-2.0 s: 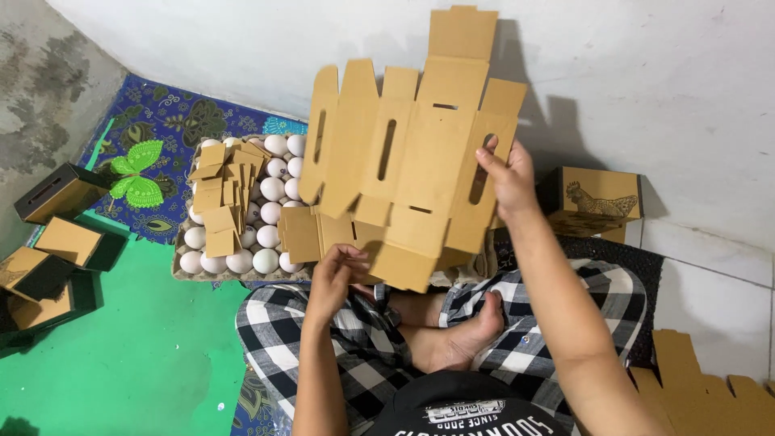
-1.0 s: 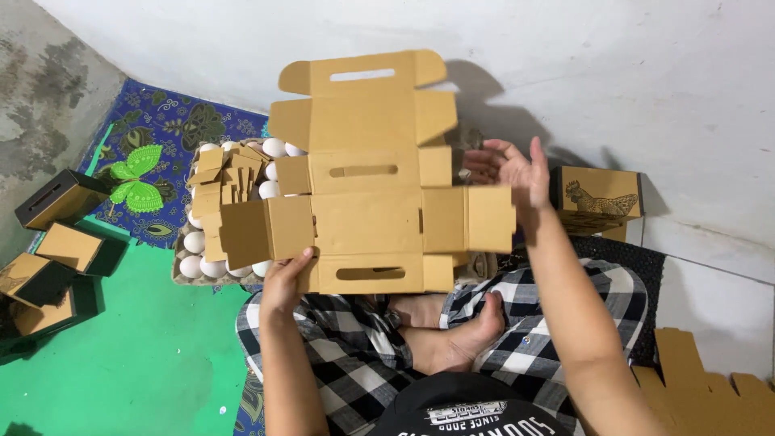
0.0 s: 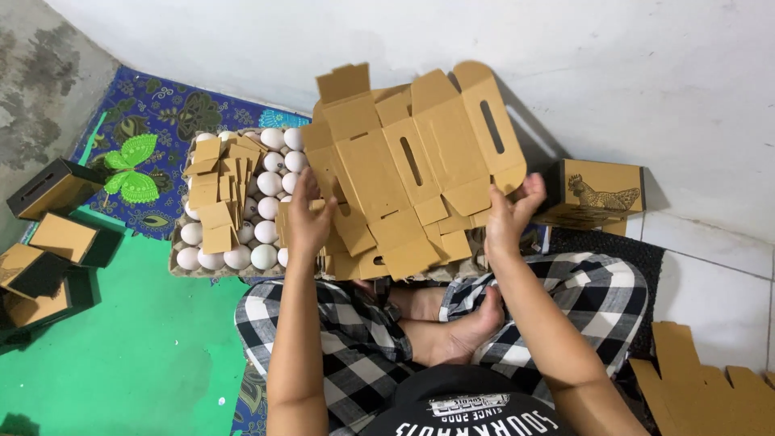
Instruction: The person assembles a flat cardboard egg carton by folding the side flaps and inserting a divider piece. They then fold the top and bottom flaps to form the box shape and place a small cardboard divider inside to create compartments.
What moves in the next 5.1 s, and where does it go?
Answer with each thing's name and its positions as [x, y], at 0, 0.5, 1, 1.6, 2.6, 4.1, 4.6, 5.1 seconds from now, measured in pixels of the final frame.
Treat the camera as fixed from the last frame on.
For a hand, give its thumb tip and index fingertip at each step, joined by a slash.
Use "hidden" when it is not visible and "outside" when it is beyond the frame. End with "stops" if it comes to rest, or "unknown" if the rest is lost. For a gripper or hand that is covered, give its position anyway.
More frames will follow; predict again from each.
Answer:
left hand: [334, 200]/[306, 166] [359, 262]/[337, 205] [342, 222]/[334, 210] [349, 221]/[343, 213] [346, 223]/[340, 214] [341, 232]/[345, 226] [363, 225]/[351, 213] [380, 211]/[346, 212]
right hand: [490, 186]/[535, 174] [384, 222]/[385, 194] [349, 215]/[354, 203] [344, 223]/[353, 208] [349, 225]/[352, 208] [417, 253]/[412, 230] [398, 166]/[399, 170] [390, 169]/[398, 162]

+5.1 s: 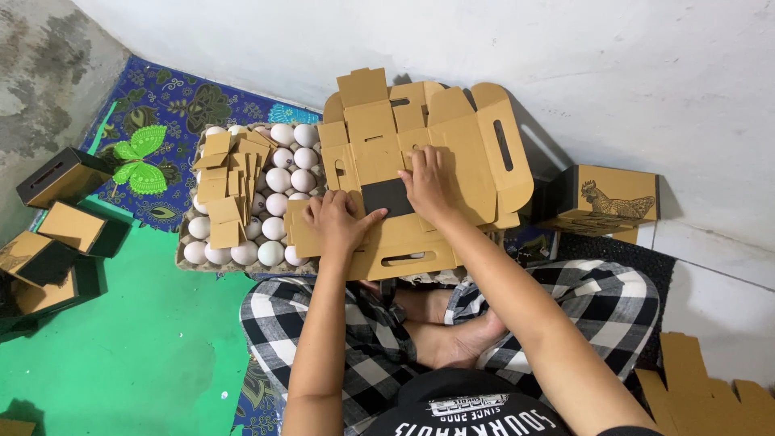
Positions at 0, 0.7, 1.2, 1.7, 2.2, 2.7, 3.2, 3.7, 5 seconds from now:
brown die-cut cardboard egg carton: [418, 168] [419, 168] [417, 168] [419, 167] [422, 166] [407, 148] [406, 157] stops
left hand: [389, 213]/[354, 213] [379, 218]/[353, 207] [376, 217]/[352, 207] [370, 222]/[351, 208] [374, 223]/[361, 202] [364, 209]/[358, 208] [376, 231]/[366, 232] [368, 221]/[370, 216] [370, 240]/[363, 216]
right hand: [400, 170]/[407, 163] [397, 215]/[407, 162] [392, 215]/[406, 160] [406, 214]/[405, 160] [402, 204]/[408, 189] [401, 200]/[406, 211] [394, 248]/[395, 221] [392, 216]/[393, 212] [401, 233]/[398, 201]

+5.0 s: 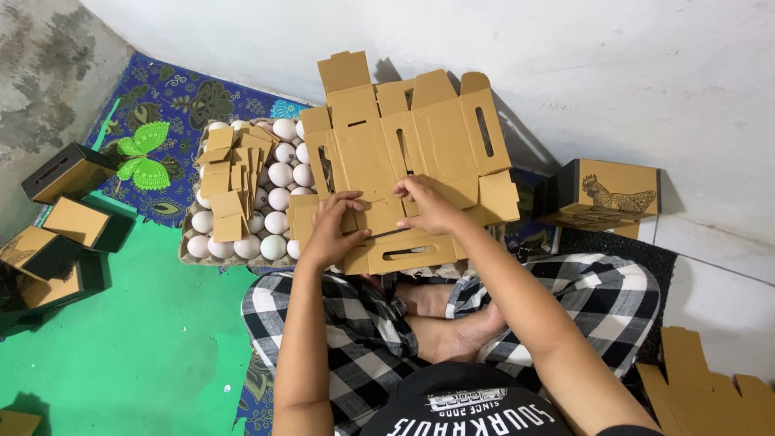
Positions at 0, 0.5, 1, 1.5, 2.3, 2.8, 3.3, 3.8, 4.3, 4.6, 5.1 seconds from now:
left hand: [370, 236]/[363, 212] [379, 231]/[371, 207] [345, 201]/[369, 205] [386, 255]/[373, 204] [410, 194]/[377, 188] [406, 196]/[381, 189] [401, 197]/[383, 194] [401, 196]/[384, 194] [403, 197]/[385, 194] [399, 201]/[382, 180] [424, 183]/[424, 180]
right hand: [401, 229]/[398, 197] [401, 226]/[400, 197] [424, 186]/[423, 168] [432, 227]/[431, 189] [419, 179]/[425, 170] [409, 195]/[425, 172] [416, 190]/[427, 167] [428, 186]/[430, 165] [429, 181]/[429, 167] [452, 150]/[451, 143] [480, 173]/[476, 166]

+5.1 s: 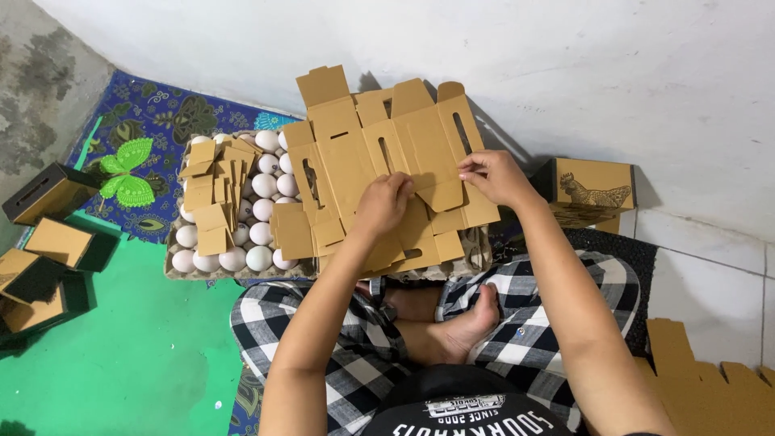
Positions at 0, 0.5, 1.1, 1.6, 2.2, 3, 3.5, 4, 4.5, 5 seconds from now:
left hand: [410, 187]/[410, 184] [422, 211]/[419, 179] [409, 193]/[407, 183] [416, 197]/[405, 189] [409, 203]/[405, 187] [416, 197]/[404, 187] [418, 199]/[404, 185] [401, 193]/[403, 179] [448, 225]/[439, 200] [458, 195]/[433, 182]
right hand: [464, 175]/[460, 169] [462, 213]/[460, 181] [440, 185]/[440, 189] [423, 199]/[438, 178] [438, 199]/[443, 167] [423, 200]/[441, 171] [427, 190]/[443, 168] [444, 194]/[445, 165] [466, 220]/[476, 189] [465, 179]/[481, 168]

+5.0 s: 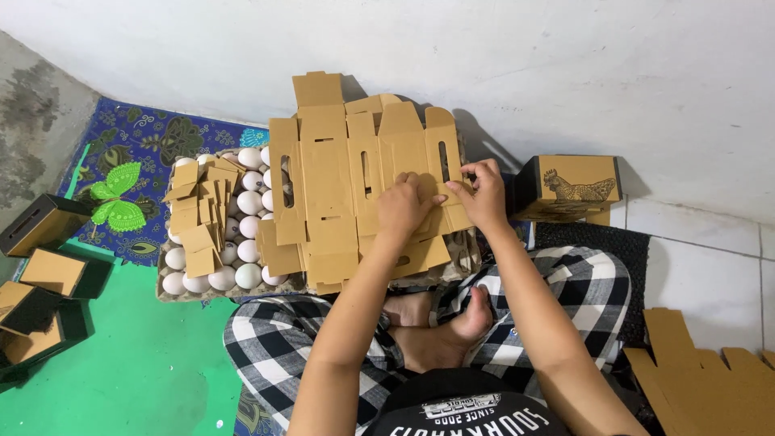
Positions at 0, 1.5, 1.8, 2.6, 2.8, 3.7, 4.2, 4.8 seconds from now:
left hand: [440, 200]/[415, 189] [447, 197]/[434, 192] [336, 212]/[336, 197] [284, 252]/[294, 221] [286, 246]/[291, 220] [298, 240]/[296, 232] [339, 223]/[335, 224] [354, 224]/[346, 223]
right hand: [445, 183]/[461, 172] [461, 203]/[465, 168] [470, 176]/[468, 163] [447, 222]/[452, 218] [440, 209]/[456, 215] [387, 227]/[393, 227] [381, 210]/[385, 210] [365, 218]/[372, 223]

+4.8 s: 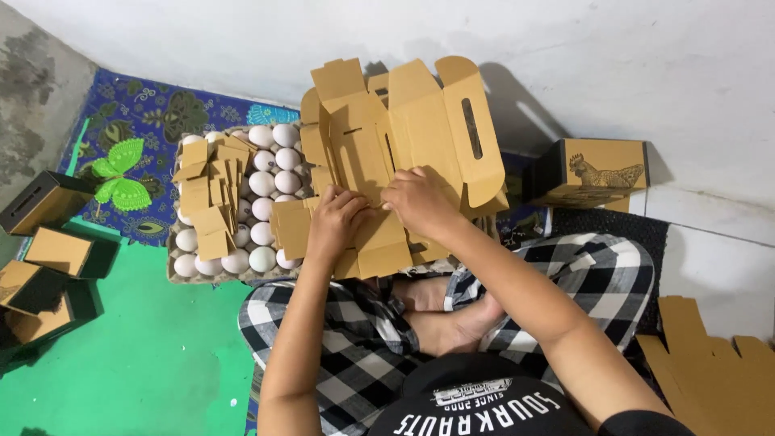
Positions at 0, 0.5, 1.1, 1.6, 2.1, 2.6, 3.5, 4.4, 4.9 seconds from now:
left hand: [374, 209]/[366, 208] [372, 208]/[371, 205] [372, 213]/[369, 208] [341, 197]/[343, 165] [337, 196]/[338, 184] [335, 194]/[350, 186] [376, 223]/[363, 189] [372, 208]/[371, 205] [371, 210]/[371, 206]
right hand: [385, 203]/[392, 208] [368, 207]/[386, 208] [398, 243]/[385, 214] [386, 201]/[383, 181] [382, 195]/[372, 183] [368, 205]/[370, 186] [371, 205]/[374, 198] [372, 209]/[382, 207] [374, 210]/[385, 208]

